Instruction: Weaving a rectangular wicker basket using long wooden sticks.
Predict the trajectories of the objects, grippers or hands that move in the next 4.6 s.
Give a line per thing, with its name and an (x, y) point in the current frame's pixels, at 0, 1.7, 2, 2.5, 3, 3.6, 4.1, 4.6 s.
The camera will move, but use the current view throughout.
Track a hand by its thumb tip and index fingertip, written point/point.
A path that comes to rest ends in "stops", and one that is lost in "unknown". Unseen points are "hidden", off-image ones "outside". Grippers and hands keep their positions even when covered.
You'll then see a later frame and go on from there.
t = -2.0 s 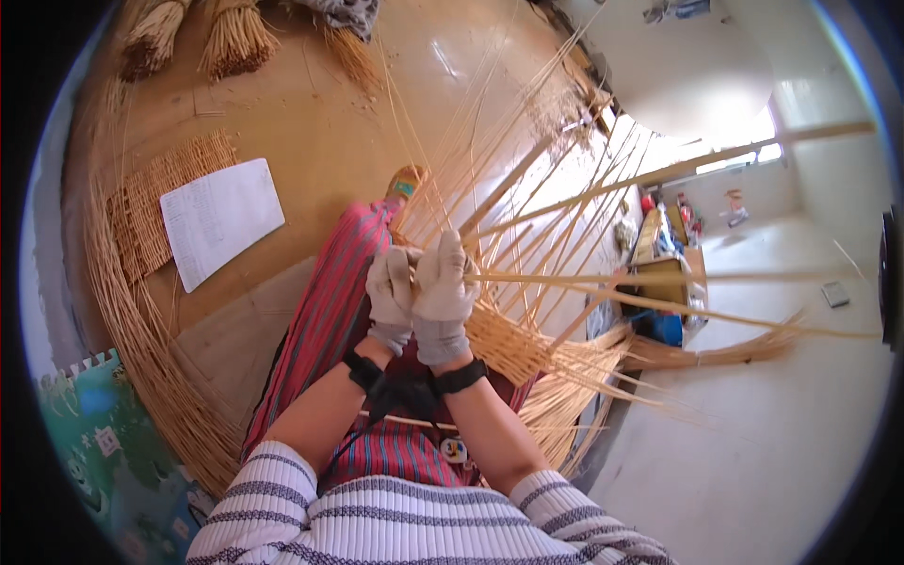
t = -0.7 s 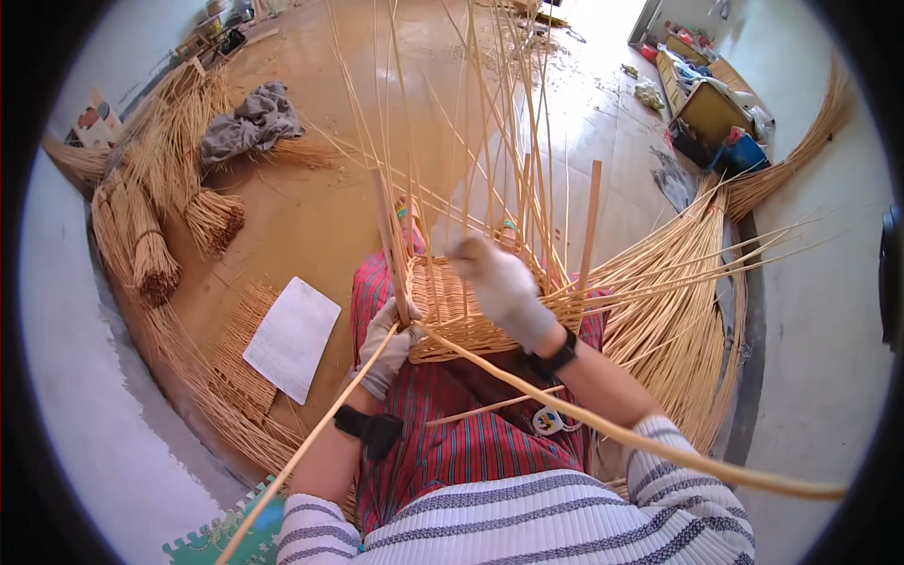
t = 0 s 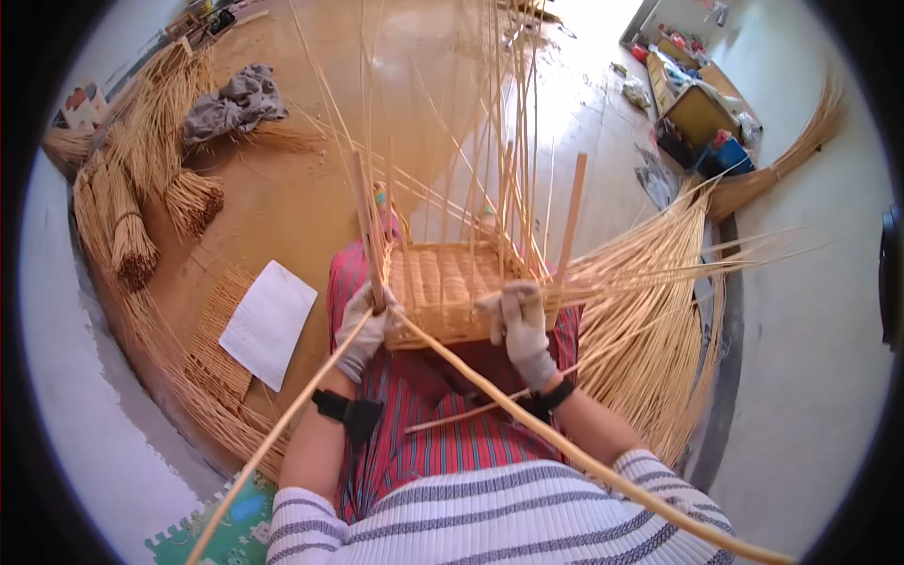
long wicker strand: (565, 445) (677, 190) (656, 139) (652, 146) (648, 131) (680, 217) (627, 283) (633, 265)
long wicker strand: (275, 431) (207, 372) (213, 359) (220, 375) (222, 369) (186, 379) (269, 403) (261, 408)
left hand: (403, 304)/(391, 298) (451, 260)/(424, 242) (497, 274)/(486, 280) (503, 270)/(500, 274) (519, 258)/(499, 278) (388, 319)/(383, 311) (400, 317)/(383, 304) (418, 290)/(417, 293)
right hand: (509, 281)/(507, 274) (515, 274)/(510, 271) (551, 274)/(565, 259) (569, 284)/(574, 273) (572, 287)/(572, 278) (491, 328)/(489, 274) (519, 271)/(522, 267) (519, 274)/(521, 272)

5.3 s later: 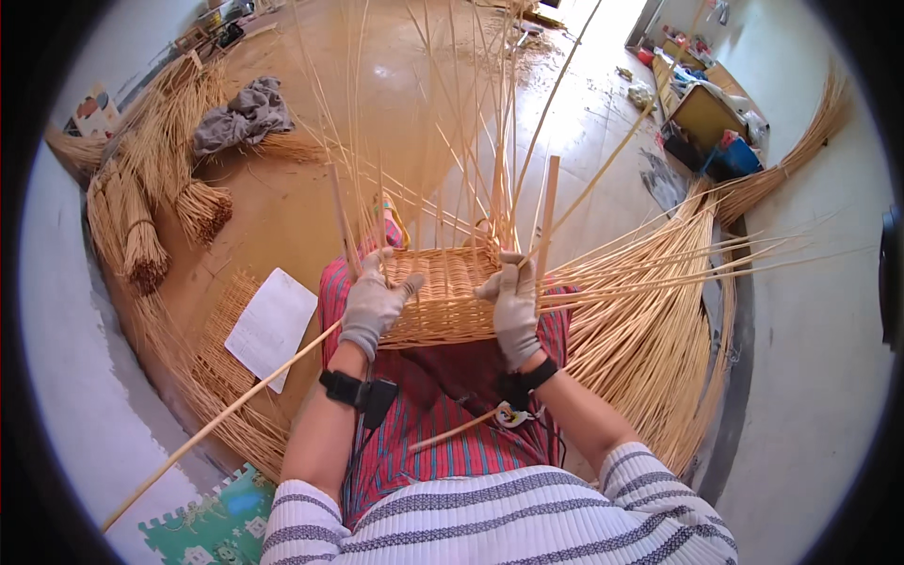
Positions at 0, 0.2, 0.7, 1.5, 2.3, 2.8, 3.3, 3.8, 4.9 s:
long wicker strand: (593, 181) (603, 194) (626, 226) (655, 274) (644, 199) (364, 355) (510, 211) (587, 137) (397, 320)
long wicker strand: (219, 420) (229, 412) (229, 402) (225, 376) (234, 374) (252, 371) (253, 353) (266, 361) (244, 365)
left hand: (410, 279)/(398, 272) (408, 270)/(392, 265) (460, 280)/(459, 299) (505, 283)/(501, 289) (510, 312)/(508, 259) (523, 308)/(523, 267) (527, 313)/(528, 261) (539, 309)/(531, 258) (456, 287)/(470, 278)
right hand: (502, 279)/(494, 269) (505, 286)/(497, 280) (482, 215)/(491, 173) (577, 267)/(586, 255) (607, 242)/(601, 245) (479, 327)/(469, 305) (554, 257)/(561, 232) (569, 177)/(555, 181) (526, 277)/(546, 258)

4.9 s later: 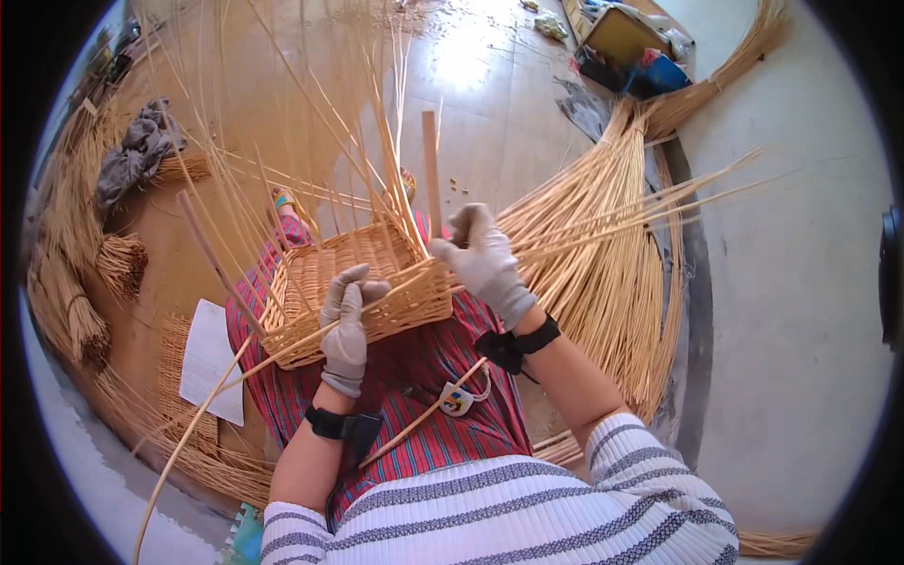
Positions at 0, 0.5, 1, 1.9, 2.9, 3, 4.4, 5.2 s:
long wicker strand: (304, 342) (385, 280) hidden hidden hidden hidden hidden hidden
long wicker strand: (181, 442) (185, 429) (207, 450) (208, 379) (143, 139) (146, 143) (482, 155) (708, 241)
left hand: (355, 287)/(368, 271) (380, 219)/(373, 203) (410, 310)/(413, 288) (265, 344)/(263, 329) (237, 302)/(264, 316) (243, 302)/(265, 315) (317, 312)/(313, 294) (339, 281)/(327, 295)
right hand: (431, 253)/(451, 224) (425, 259)/(449, 244) (431, 245)/(445, 234) (437, 246)/(449, 243) (354, 286)/(345, 307) (355, 289)/(345, 306) (368, 284)/(362, 274) (399, 307)/(396, 296)

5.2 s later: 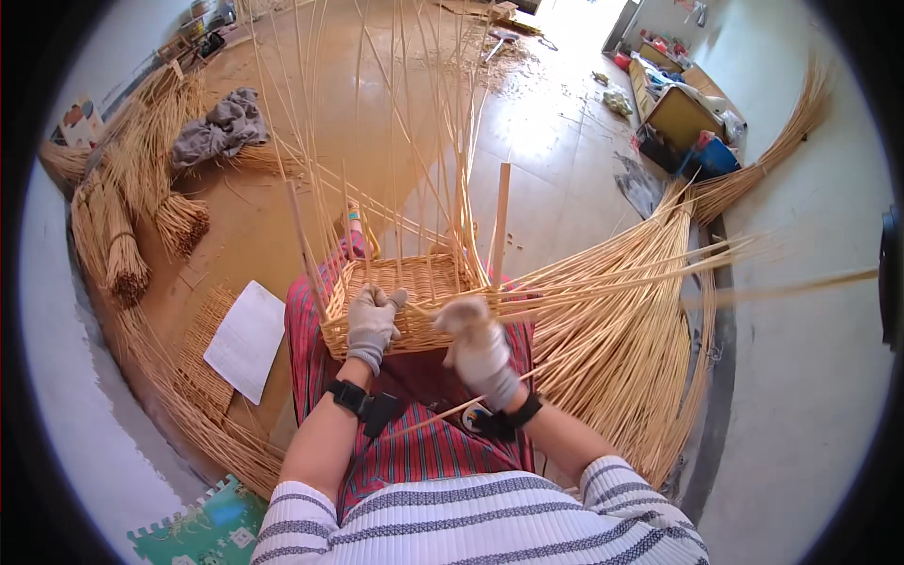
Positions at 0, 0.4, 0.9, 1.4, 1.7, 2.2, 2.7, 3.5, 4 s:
rectangular wicker basket: (407, 301) (407, 303) (409, 304) (397, 305) (392, 292) (404, 285) (407, 284) (416, 249) (394, 233)
long wicker strand: (720, 297) (630, 277) (618, 282) hidden hidden hidden hidden hidden hidden
left hand: (398, 291)/(384, 301) (445, 286)/(441, 294) (450, 289)/(440, 296) (283, 286)/(311, 277) (249, 333)/(298, 327) (469, 448)/(466, 370) (277, 269)/(255, 243) (317, 237)/(318, 234) (324, 283)/(318, 261)
right hand: (450, 319)/(449, 309) (507, 267)/(514, 253) (516, 300)/(517, 282) (452, 330)/(452, 305) (462, 333)/(455, 320) (473, 382)/(491, 338) (506, 265)/(498, 253) (483, 222)/(489, 213) (499, 458)/(498, 461)

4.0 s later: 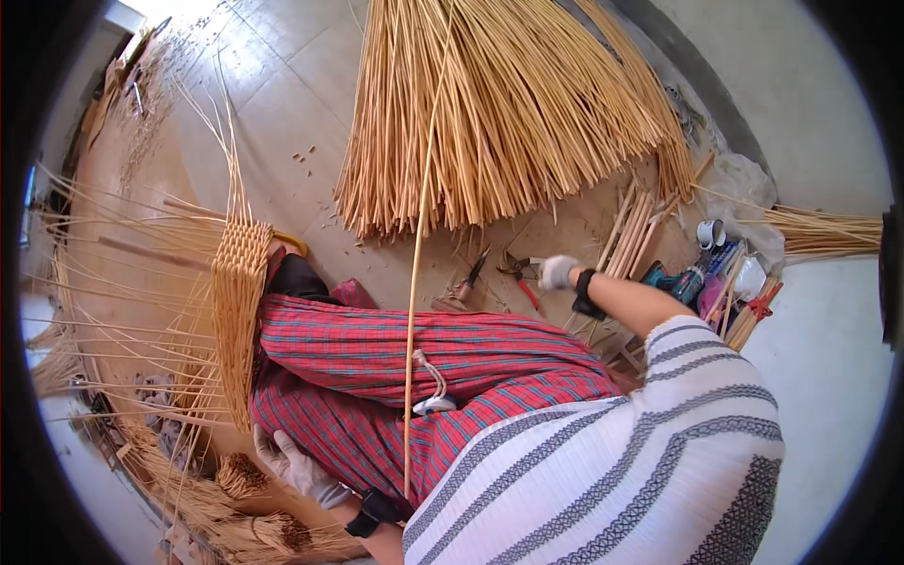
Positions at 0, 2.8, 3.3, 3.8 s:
right hand: (534, 288)/(538, 286) (401, 448)/(385, 442) (397, 448)/(384, 446) (368, 497)/(337, 491)

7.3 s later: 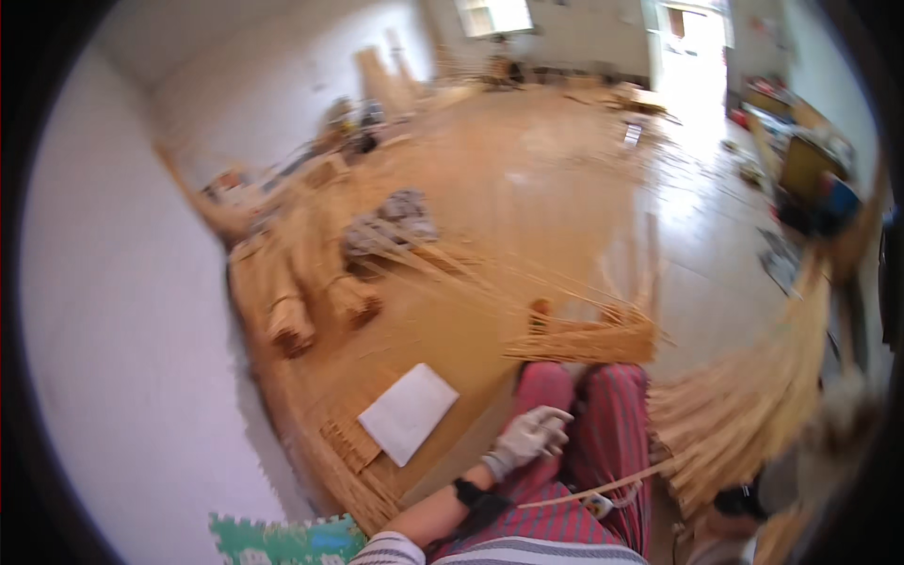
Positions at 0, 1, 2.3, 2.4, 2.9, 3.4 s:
rectangular wicker basket: (582, 339) (582, 339) (582, 339) (582, 339) (580, 338) (630, 321)
left hand: (559, 419)/(567, 416) (430, 376)/(439, 325) (423, 404)/(404, 339) (384, 355)/(377, 309) (517, 356)/(504, 343) (560, 330)/(553, 300)

